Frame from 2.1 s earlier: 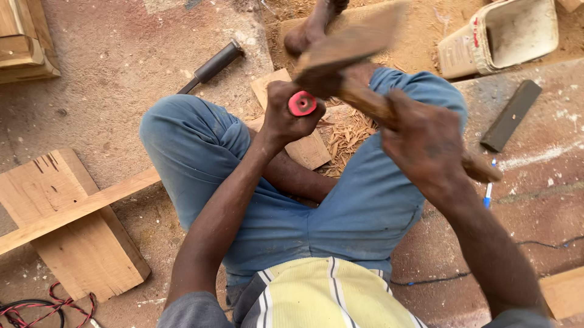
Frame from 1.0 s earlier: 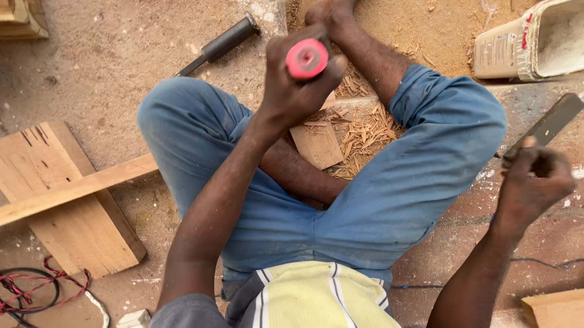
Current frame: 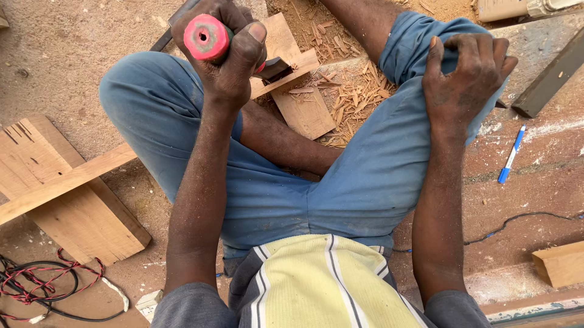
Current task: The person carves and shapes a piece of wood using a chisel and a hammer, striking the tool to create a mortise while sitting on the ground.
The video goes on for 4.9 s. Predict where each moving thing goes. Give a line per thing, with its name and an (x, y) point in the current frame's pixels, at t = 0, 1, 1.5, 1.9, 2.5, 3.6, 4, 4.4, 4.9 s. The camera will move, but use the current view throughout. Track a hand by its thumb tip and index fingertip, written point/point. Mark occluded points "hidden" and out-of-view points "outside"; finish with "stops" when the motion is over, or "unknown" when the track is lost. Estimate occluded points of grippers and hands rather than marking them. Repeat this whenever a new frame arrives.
wide chisel with red and green handle: (228, 49) hidden hidden hidden (249, 65) hidden hidden hidden (235, 75)
left hand: (256, 28)/(240, 46) (306, 69)/(289, 73) (303, 77)/(288, 79) (327, 66)/(312, 65) (289, 61)/(264, 67) (300, 78)/(283, 70) (312, 70)/(301, 61) (308, 67)/(302, 58) (269, 62)/(259, 59)
right hand: (437, 51)/(447, 54) (176, 113)/(186, 9) (183, 212)/(165, 64) (185, 93)/(201, 1) (526, 117)/(429, 76) (247, 105)/(276, 13) (188, 97)/outside (157, 106)/outside (295, 58)/outside

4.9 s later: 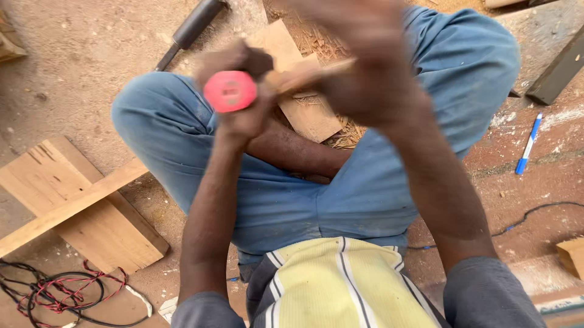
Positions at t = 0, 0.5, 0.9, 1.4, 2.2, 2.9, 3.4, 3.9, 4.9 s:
wide chisel with red and green handle: (235, 90) (239, 90) (293, 96) (266, 89) (200, 74) (212, 71) (258, 49) (255, 40) (230, 43)
left hand: (268, 76)/(258, 74) (276, 81)/(251, 69) (318, 85)/(299, 82) (307, 79)/(292, 69) (242, 81)/(189, 42) (262, 50)/(244, 62) (304, 36)/(273, 54) (296, 25)/(282, 47) (267, 20)/(250, 53)
right hand: (291, 80)/(296, 18) (404, 31)/(386, 39) (319, 97)/(319, 49) (187, 132)/(182, 37) (360, 65)/(364, 54) (349, 55)/(352, 47) (498, 81)/(507, 71) (432, 185)/(450, 169) (418, 180)/(427, 174)

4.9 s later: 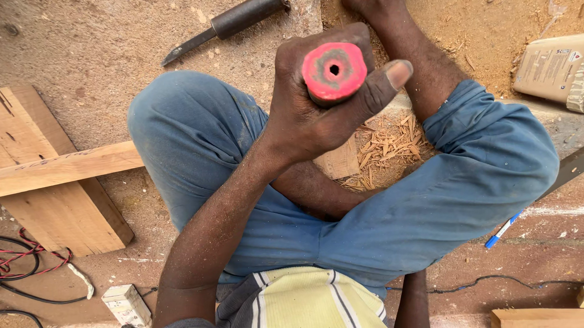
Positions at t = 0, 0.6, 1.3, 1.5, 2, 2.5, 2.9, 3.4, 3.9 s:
wide chisel with red and green handle: (332, 77) (348, 82) (357, 83) (367, 85) (367, 89) (389, 111) (390, 107) (374, 127) (369, 138)
wooden-handled hammer with flat blade head: hidden hidden hidden hidden hidden (575, 292) outside outside (560, 210)
left hand: (401, 77)/(351, 97) (410, 79)/(362, 101) (418, 82)/(369, 95) (423, 87)/(378, 97) (422, 96)/(383, 102) (426, 128)/(423, 107) (431, 123)/(406, 118) (416, 139)/(387, 129) (409, 147)/(382, 137)
right hand: (408, 219)/(415, 213) (407, 220)/(411, 216) (407, 220)/(409, 216) (407, 219)/(407, 215) (441, 205)/(441, 201) (576, 280)/(566, 281) outside (514, 206)/(542, 206) (499, 219)/(534, 219)

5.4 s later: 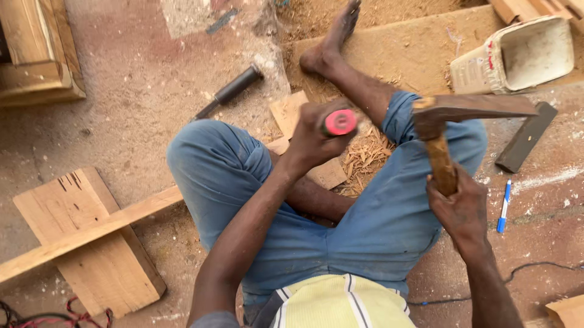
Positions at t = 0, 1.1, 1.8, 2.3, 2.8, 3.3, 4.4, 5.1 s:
wide chisel with red and green handle: (336, 124) (276, 127) (299, 130) (313, 142) (319, 145) hidden (264, 134) (301, 135)
wooden-handled hammer with flat blade head: (440, 155) (483, 167) (514, 158) (423, 157) (433, 169) (413, 171) (475, 182) (473, 188)
left hand: (359, 125)/(342, 129) (311, 112)/(290, 123) (333, 120)/(311, 135) (336, 141)/(336, 130) (343, 145)/(340, 138) (344, 146)/(341, 132) (304, 112)/(282, 131) (333, 117)/(309, 131)
right hand: (429, 179)/(439, 173) (455, 190)/(457, 189) (448, 161)/(457, 158) (422, 185)/(429, 152) (433, 174)/(443, 164) (425, 177)/(433, 167) (448, 191)/(456, 210) (450, 193)/(452, 208)

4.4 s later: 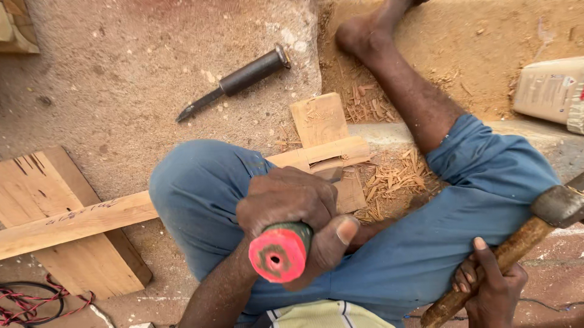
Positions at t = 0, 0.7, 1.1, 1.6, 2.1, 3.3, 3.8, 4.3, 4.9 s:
wide chisel with red and green handle: (287, 241) (334, 214) (361, 221) (355, 209) (356, 208) (305, 226) (356, 220) (349, 204) (364, 210)
wooden-handled hammer with flat blade head: (516, 244) (512, 252) (559, 295) (463, 240) (459, 224) (492, 246) outside (503, 296) (486, 242)
left hand: (350, 219)/(313, 236) (383, 198)/(346, 211) (399, 219)/(368, 217) (388, 216)/(377, 208) (384, 217)/(373, 209) (348, 214)/(314, 226) (400, 217)/(365, 220) (382, 209)/(383, 197) (407, 212)/(371, 213)
right hand: (479, 244)/(481, 267) (481, 248)/(478, 264) (493, 272)/(496, 282) (472, 265)/(496, 261) (467, 252)/(484, 247) (460, 246)/(457, 258) (504, 314)/(508, 313) (487, 303)/(509, 307) (461, 255)/(472, 258)

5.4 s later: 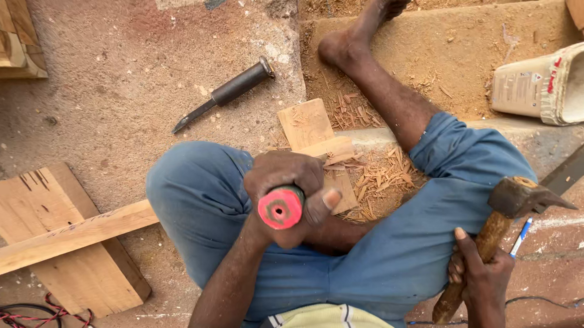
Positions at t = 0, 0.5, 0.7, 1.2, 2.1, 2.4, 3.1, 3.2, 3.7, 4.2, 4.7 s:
wide chisel with red and green handle: (284, 204) (291, 201) (289, 203) (305, 222) (317, 210) (320, 207) (229, 203) (233, 189) (150, 27) (172, 49) (162, 46)
wooden-handled hammer with flat blade head: (490, 237) (486, 228) (480, 237) (563, 311) (414, 270) (408, 243) (485, 243) (486, 239) (481, 231) (472, 230) (469, 223)
left hand: (335, 192)/(308, 202) (340, 195)/(309, 202) (337, 195)/(308, 200) (347, 209)/(327, 212) (338, 189)/(330, 164) (342, 194)/(331, 186) (270, 207)/(244, 226) (273, 204)/(246, 223) (182, 29)/outside (198, 55)/(207, 16) (233, 87)/(226, 73)
right hand: (458, 233)/(460, 250) (456, 229)/(459, 248) (450, 236)/(451, 253) (476, 273)/(479, 267) (416, 269)/(431, 276) (416, 265)/(431, 255) (451, 238)/(455, 263) (452, 235)/(454, 256) (448, 230)/(451, 246) (443, 229)/(447, 241) (439, 223)/(444, 239)

